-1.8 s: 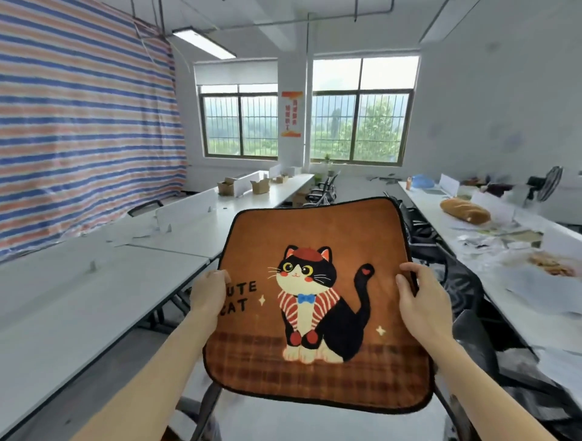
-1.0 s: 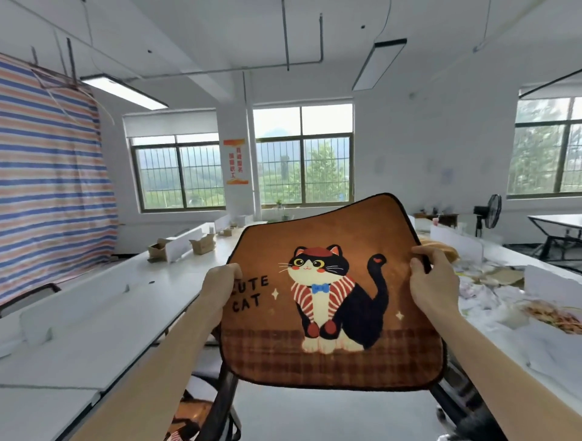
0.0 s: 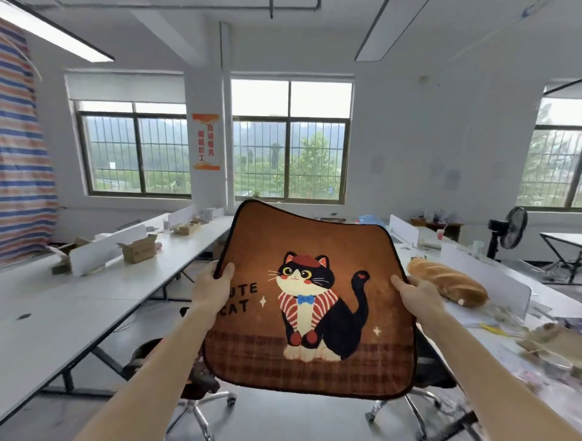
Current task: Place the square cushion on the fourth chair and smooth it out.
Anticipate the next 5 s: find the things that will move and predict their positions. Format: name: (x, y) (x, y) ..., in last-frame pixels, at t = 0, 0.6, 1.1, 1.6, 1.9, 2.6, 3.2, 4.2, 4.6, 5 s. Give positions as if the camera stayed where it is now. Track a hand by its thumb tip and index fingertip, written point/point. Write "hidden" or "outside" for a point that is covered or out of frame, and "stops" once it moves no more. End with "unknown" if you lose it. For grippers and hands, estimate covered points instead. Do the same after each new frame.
orange square cat cushion: (309, 305) (322, 262) (306, 252) (287, 233) (277, 226) (251, 221) (240, 235) (229, 258) (229, 266) (230, 268)
left hand: (230, 260)/(232, 262) (281, 247)/(279, 250) (274, 246)/(271, 249) (261, 229)/(261, 233) (254, 224)/(252, 228) (228, 224)/(228, 227) (223, 246)/(224, 247) (222, 273)/(222, 276) (230, 279)/(229, 283) (228, 281)/(228, 284)
right hand: (392, 275)/(395, 281) (366, 250)/(366, 254) (335, 240)/(335, 244) (310, 223)/(310, 227) (296, 218)/(296, 222) (261, 217)/(261, 215) (242, 231)/(242, 232) (231, 254)/(229, 256) (231, 262)/(228, 263) (233, 265)/(232, 265)

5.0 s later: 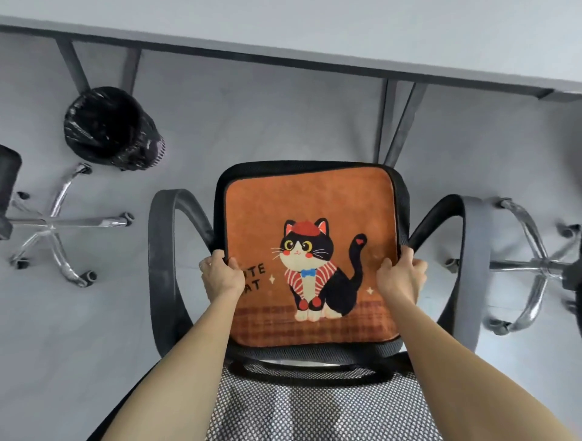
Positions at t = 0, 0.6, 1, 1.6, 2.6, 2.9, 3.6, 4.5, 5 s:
left hand: (230, 259)/(225, 258) (231, 250)/(222, 241) (271, 259)/(257, 228) (276, 257)/(259, 227) (285, 301)/(248, 248) (290, 314)/(248, 249) (292, 195)/(287, 180) (280, 222)/(268, 186) (231, 256)/(221, 249)
right hand: (393, 261)/(402, 250) (391, 266)/(407, 259) (364, 259)/(382, 241) (362, 263)/(385, 246) (338, 283)/(384, 290) (328, 280)/(381, 288) (368, 202)/(371, 198) (358, 235)/(383, 216) (389, 288)/(403, 291)

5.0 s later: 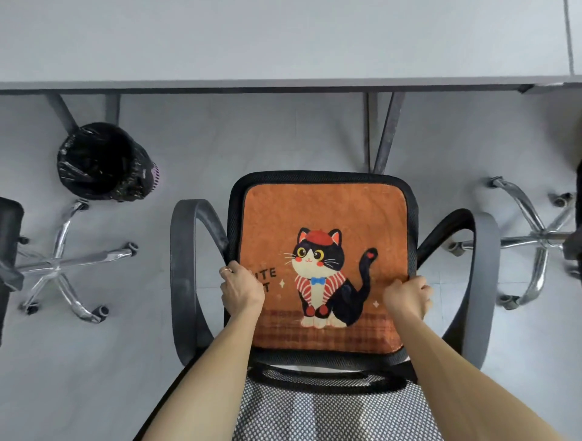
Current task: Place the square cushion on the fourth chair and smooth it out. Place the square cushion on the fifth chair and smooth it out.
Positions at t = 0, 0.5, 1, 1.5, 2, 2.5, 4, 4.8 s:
left hand: (246, 275)/(236, 270) (236, 259)/(235, 261) (236, 255)/(235, 258) (235, 254)/(235, 254) (281, 271)/(265, 242) (278, 298)/(279, 252) unknown
right hand: (403, 284)/(416, 284) (409, 282)/(420, 281) (411, 273)/(412, 274) (403, 275)/(412, 273) (364, 287)/(385, 258) (363, 295)/(373, 263) unknown

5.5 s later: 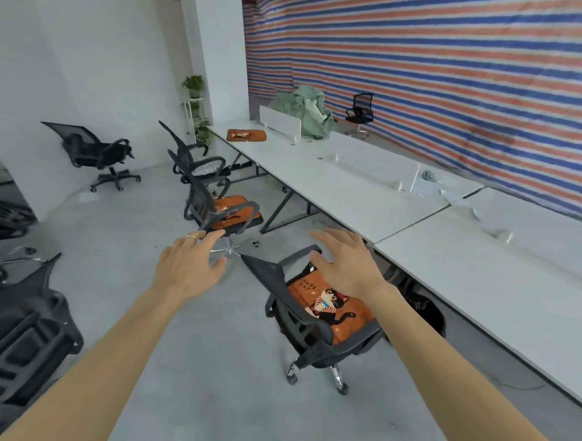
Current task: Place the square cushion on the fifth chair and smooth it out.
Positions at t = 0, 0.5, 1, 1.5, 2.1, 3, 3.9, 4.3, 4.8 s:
orange square cat cushion: (246, 135) (246, 135) (246, 135) (246, 135) (246, 135) (246, 135) (235, 144) (234, 143) (225, 134)
left hand: (224, 257)/(221, 230) (193, 176)/(195, 161) (159, 134)/(160, 125) (143, 120)/(146, 114) (165, 115)/(170, 111) (200, 117)/(205, 115) (226, 134)/(225, 133) (221, 134)/(222, 134) (214, 126)/(214, 132)
right hand: (314, 251)/(311, 231) (246, 178)/(248, 169) (201, 139)/(204, 133) (181, 121)/(186, 119) (188, 118)/(193, 116) (217, 124)/(223, 125) (246, 139)/(252, 136) (245, 138)/(249, 140) (227, 122)/(228, 121)

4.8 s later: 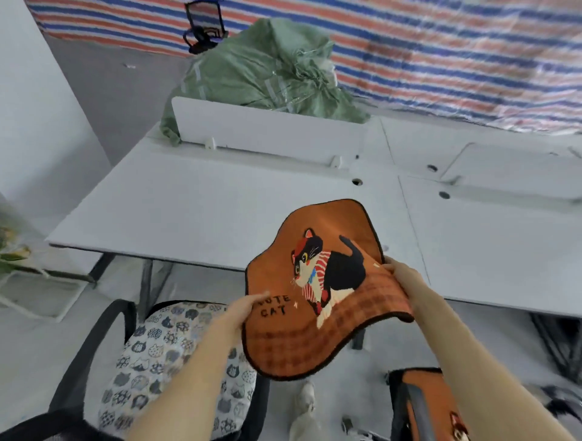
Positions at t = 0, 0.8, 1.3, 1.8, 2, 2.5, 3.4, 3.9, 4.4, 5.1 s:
orange square cat cushion: (320, 286) outside hidden hidden hidden hidden hidden hidden hidden hidden
left hand: (275, 294)/(277, 308) outside outside outside outside outside outside outside outside outside
right hand: (379, 274)/(371, 263) outside unknown

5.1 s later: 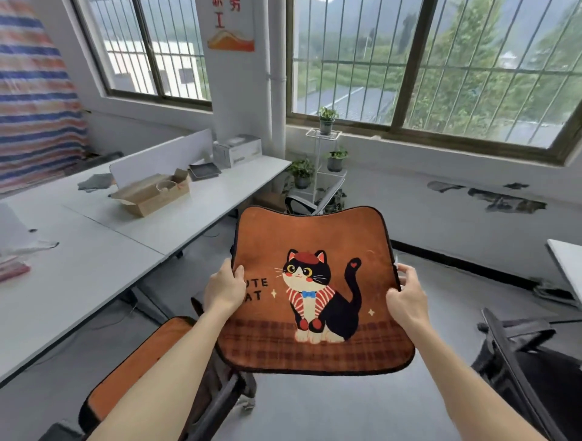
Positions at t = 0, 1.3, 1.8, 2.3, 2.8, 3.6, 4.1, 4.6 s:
orange square cat cushion: (314, 291) (319, 193) (294, 196) (281, 212) (277, 226) stops
left hand: (239, 264)/(234, 262) (282, 211)/(277, 212) (270, 223)/(268, 222) (267, 241)/(263, 240) (268, 253)/(265, 252) (285, 243)/(270, 244) (288, 246)/(270, 245) (264, 233)/(247, 233)
right hand: (395, 290)/(392, 264) (324, 177)/(322, 177) (302, 187)/(296, 191) (294, 207)/(288, 208) (297, 222)/(292, 221) (289, 229)/(286, 224) (290, 231)/(286, 225) (262, 221)/(259, 218)

